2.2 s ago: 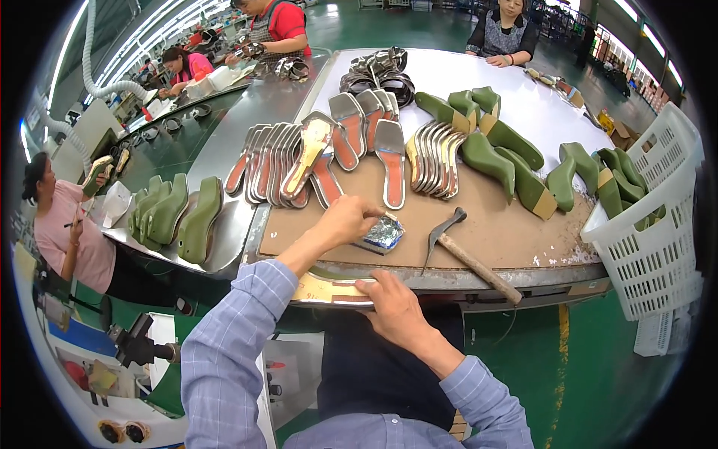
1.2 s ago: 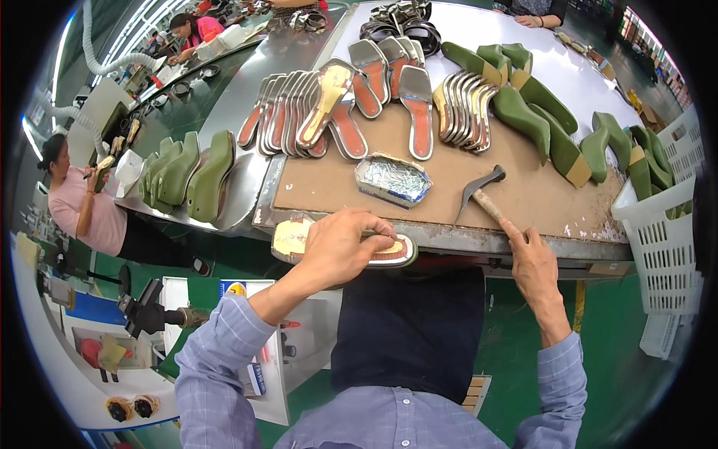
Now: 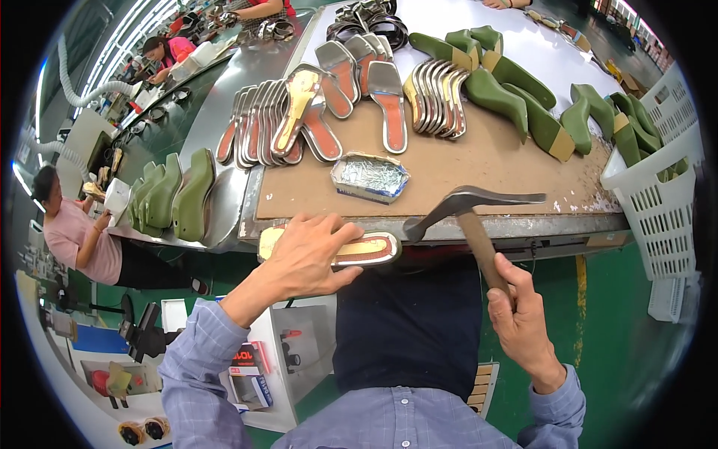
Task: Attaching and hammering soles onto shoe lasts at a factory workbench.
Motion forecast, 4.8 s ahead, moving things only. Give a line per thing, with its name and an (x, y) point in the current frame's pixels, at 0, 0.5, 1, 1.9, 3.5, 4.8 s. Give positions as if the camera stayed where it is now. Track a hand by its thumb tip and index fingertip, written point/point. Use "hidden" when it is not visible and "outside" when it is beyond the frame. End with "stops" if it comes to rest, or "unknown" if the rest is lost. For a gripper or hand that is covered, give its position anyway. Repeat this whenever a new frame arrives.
cobbler's hammer with wooden handle: (478, 241) (422, 232) (483, 214) (487, 189) stops
green last with yellow insole attached: (331, 247) (326, 248) (328, 248) (295, 247) (183, 203) (183, 203)
green shoe last: (543, 125) (543, 125) (543, 125) (543, 125) (529, 111) (353, 200)
red insole with silver rim and yellow back: (229, 132) (229, 132) (229, 132) (229, 132) (201, 91) (353, 141)
green last with insole attached: (193, 196) (193, 196) (193, 196) (173, 196) (168, 200) (168, 200)
bunch of green lasts with insoles: (157, 193) (157, 193) (157, 193) (140, 204) (149, 197) (149, 197)
left hand: (355, 271)/(355, 236) (360, 268)/(355, 237) (363, 269)/(357, 236) (177, 210)/(159, 202) (209, 121)/(215, 111) (284, 178)/(320, 135)
right hand: (492, 295)/(497, 257) (467, 290)/(460, 252) (473, 284)/(479, 248) (358, 276)/(344, 240) (515, 133)/(524, 125) (395, 264)/(416, 203)

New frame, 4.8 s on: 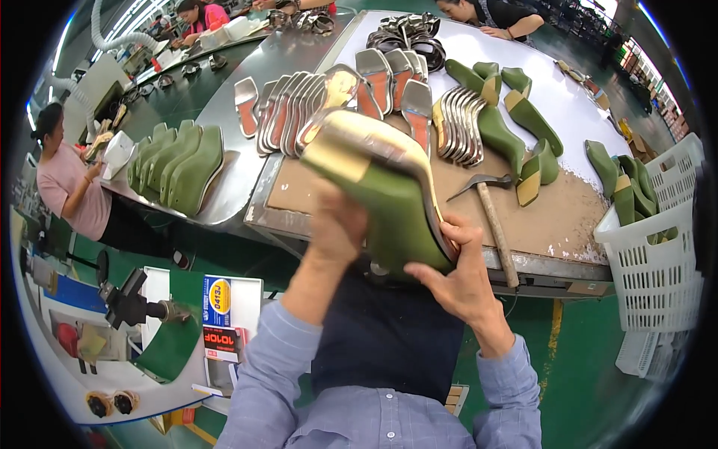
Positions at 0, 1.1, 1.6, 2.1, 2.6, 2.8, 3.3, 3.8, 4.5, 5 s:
cobbler's hammer with wooden handle: (494, 222) (494, 222) (494, 222) (507, 220) (498, 245) (439, 257) (496, 259) (445, 255) (529, 238) (438, 244)
green shoe last: (387, 208) (354, 257) (333, 245) (341, 247) (338, 247) (339, 248) (347, 250) (341, 249) (336, 253) (340, 247)
red insole with silver rim and yellow back: (387, 152) (370, 239) (321, 235) (334, 238) stops
left hand: (331, 173)/(364, 139) (404, 183)/(405, 181) (372, 233)/(362, 226) (381, 243)/(380, 239) (383, 245)/(382, 240) (386, 250)/(378, 243) (371, 264)/(365, 227) (374, 265)/(359, 230) (377, 277)/(376, 234) (380, 280)/(370, 240)
right hand: (407, 275)/(436, 222) (384, 273)/(382, 239) (379, 279)/(379, 238) (510, 259)/(513, 230) (491, 307)/(507, 273) (462, 312)/(465, 280) (487, 312)/(508, 277) (454, 311)/(462, 275) (532, 276)/(537, 250) (462, 300)/(464, 268)

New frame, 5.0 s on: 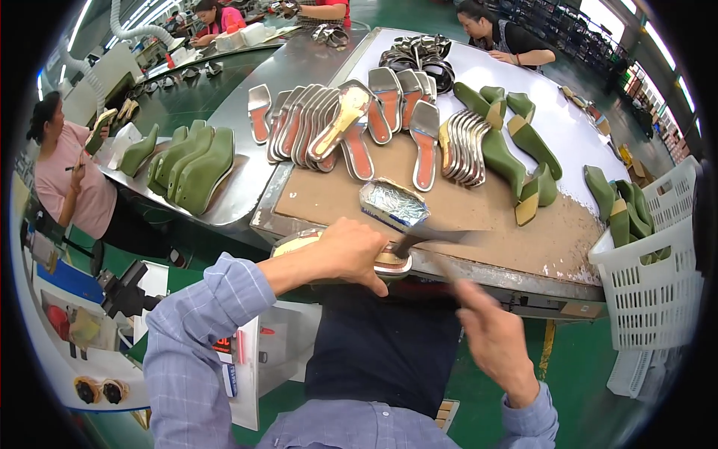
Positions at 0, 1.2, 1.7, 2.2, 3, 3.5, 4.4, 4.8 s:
cobbler's hammer with wooden handle: (440, 260) (511, 271) stops
green shoe last: (343, 258) (239, 167) stops
green shoe last: (504, 161) (504, 161) (548, 160) (380, 212) (353, 246) (370, 277) (343, 261) (339, 260)
red insole with silver rim and yellow back: (424, 145) (349, 152) (367, 162) (421, 203) (337, 259) (380, 267) (340, 256) (334, 251)
left hand: (380, 293)/(372, 254) (368, 144)/(369, 135) (375, 151)/(375, 146) (360, 174)/(405, 162) (275, 225)/(270, 190) (408, 214)/(408, 206) (401, 202)/(402, 197) (377, 247)/(379, 237)
right hand: (460, 315)/(464, 283) (467, 168)/(482, 157) (565, 127)/(573, 129) (419, 234)/(427, 198) (394, 290)/(403, 257) (387, 289)/(389, 259) (379, 287)/(382, 256) (380, 290)/(386, 256)

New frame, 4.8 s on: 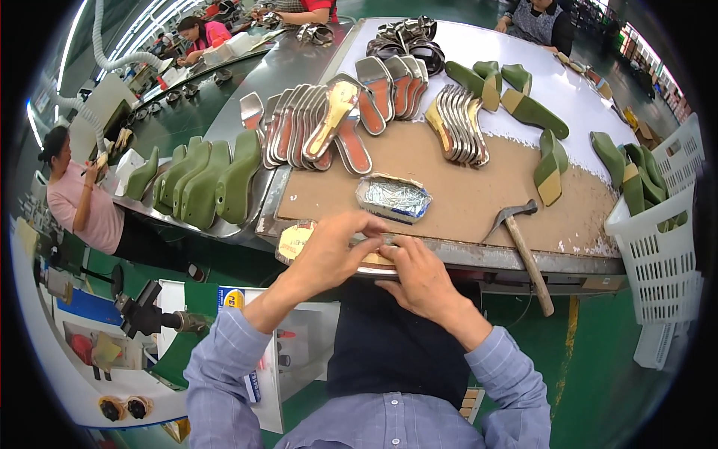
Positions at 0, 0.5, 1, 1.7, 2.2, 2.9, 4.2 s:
cobbler's hammer with wooden handle: (522, 247) (533, 240) (498, 256) (533, 261) (457, 264) (490, 264) hidden
green shoe last: (342, 257) (344, 260) (345, 259) (350, 262) (348, 259) (344, 261) (380, 298)
red insole with silver rim and yellow back: (340, 248) (343, 254) (343, 252) (348, 255) (348, 253) (345, 253) (365, 328)
left hand: (377, 240)/(378, 230) (393, 254)/(388, 249) (392, 258)/(391, 252) (369, 282)/(372, 246) (372, 279)/(372, 247) (372, 277)/(369, 243) (162, 194)/(147, 203)
right hand: (388, 283)/(389, 248) (536, 263)/(537, 238) (502, 309)/(507, 275) (513, 313)/(526, 280) (465, 322)/(470, 283) (481, 315)/(499, 286) (431, 326)/(415, 287)

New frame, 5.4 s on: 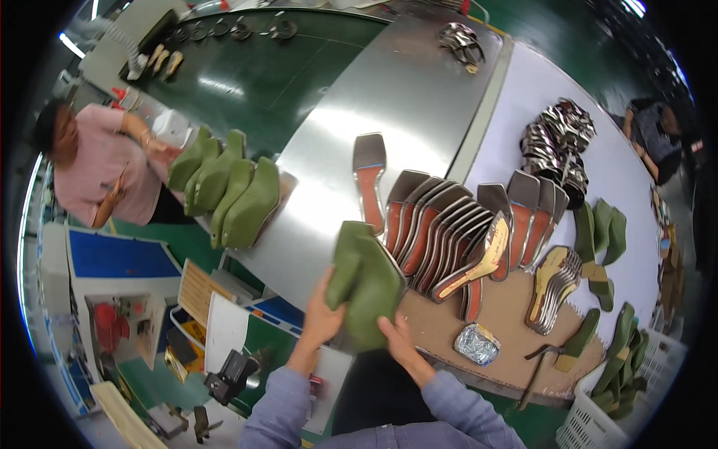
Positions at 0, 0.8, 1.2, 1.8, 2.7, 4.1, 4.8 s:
green shoe last: (600, 286) (600, 286) (600, 286) (590, 277) (439, 424) (436, 395) (439, 404)
red insole with silver rim and yellow back: (369, 180) (372, 170) (378, 192) (492, 379) (458, 396) (446, 396) (439, 398)
left hand: (343, 304)/(330, 268) (356, 194)/(338, 186) (332, 188)/(313, 169) (407, 355)/(402, 336) (427, 399)/(460, 391) (482, 326)/(485, 317) (459, 386)/(460, 382)
right hand: (374, 323)/(378, 303) (513, 344)/(518, 338) (567, 350)/(581, 342) (588, 292)/(595, 266) (453, 426)/(462, 395) (439, 383)/(451, 381) (524, 377)/(537, 370)

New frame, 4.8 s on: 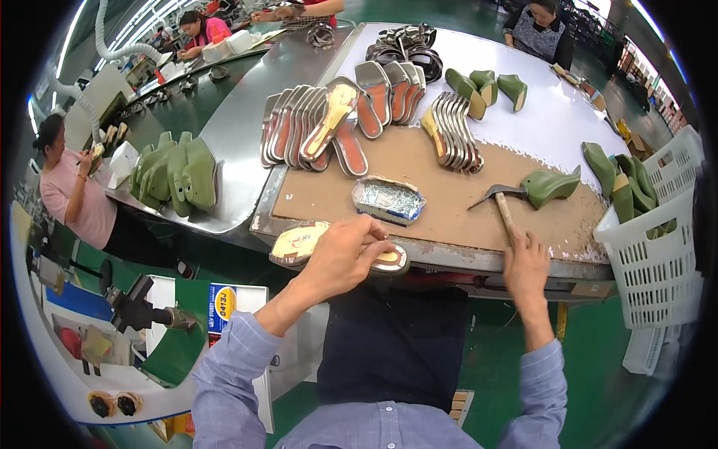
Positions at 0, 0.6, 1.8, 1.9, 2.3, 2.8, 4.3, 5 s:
cobbler's hammer with wooden handle: (507, 219) (482, 237) (479, 262) (438, 260) (428, 266) (448, 245) (509, 246) (509, 246)
green shoe last: (342, 257) (341, 256) (340, 263) (340, 262) (338, 262) (336, 263) (219, 186) (219, 186)
green shoe last: (550, 186) (550, 186) (550, 186) (550, 186) (550, 186) (550, 186) (565, 188) (413, 203)
red insole with silver rim and yellow back: (367, 113) (367, 113) (367, 113) (367, 113) (367, 113) (367, 113) (360, 97) (365, 186)
left hand: (382, 251)/(379, 244) (377, 254)/(377, 249) (373, 273)/(362, 240) (374, 273)/(363, 239) (372, 276)/(359, 242) (368, 276)/(359, 238) (358, 113)/(341, 88) (393, 224)/(416, 209)
right hand: (504, 250)/(510, 226) (490, 292)/(498, 258) (478, 319)/(487, 285) (456, 315)/(456, 283) (449, 310)/(452, 279) (466, 288)/(464, 263) (556, 225)/(579, 196) (456, 264)/(442, 219)

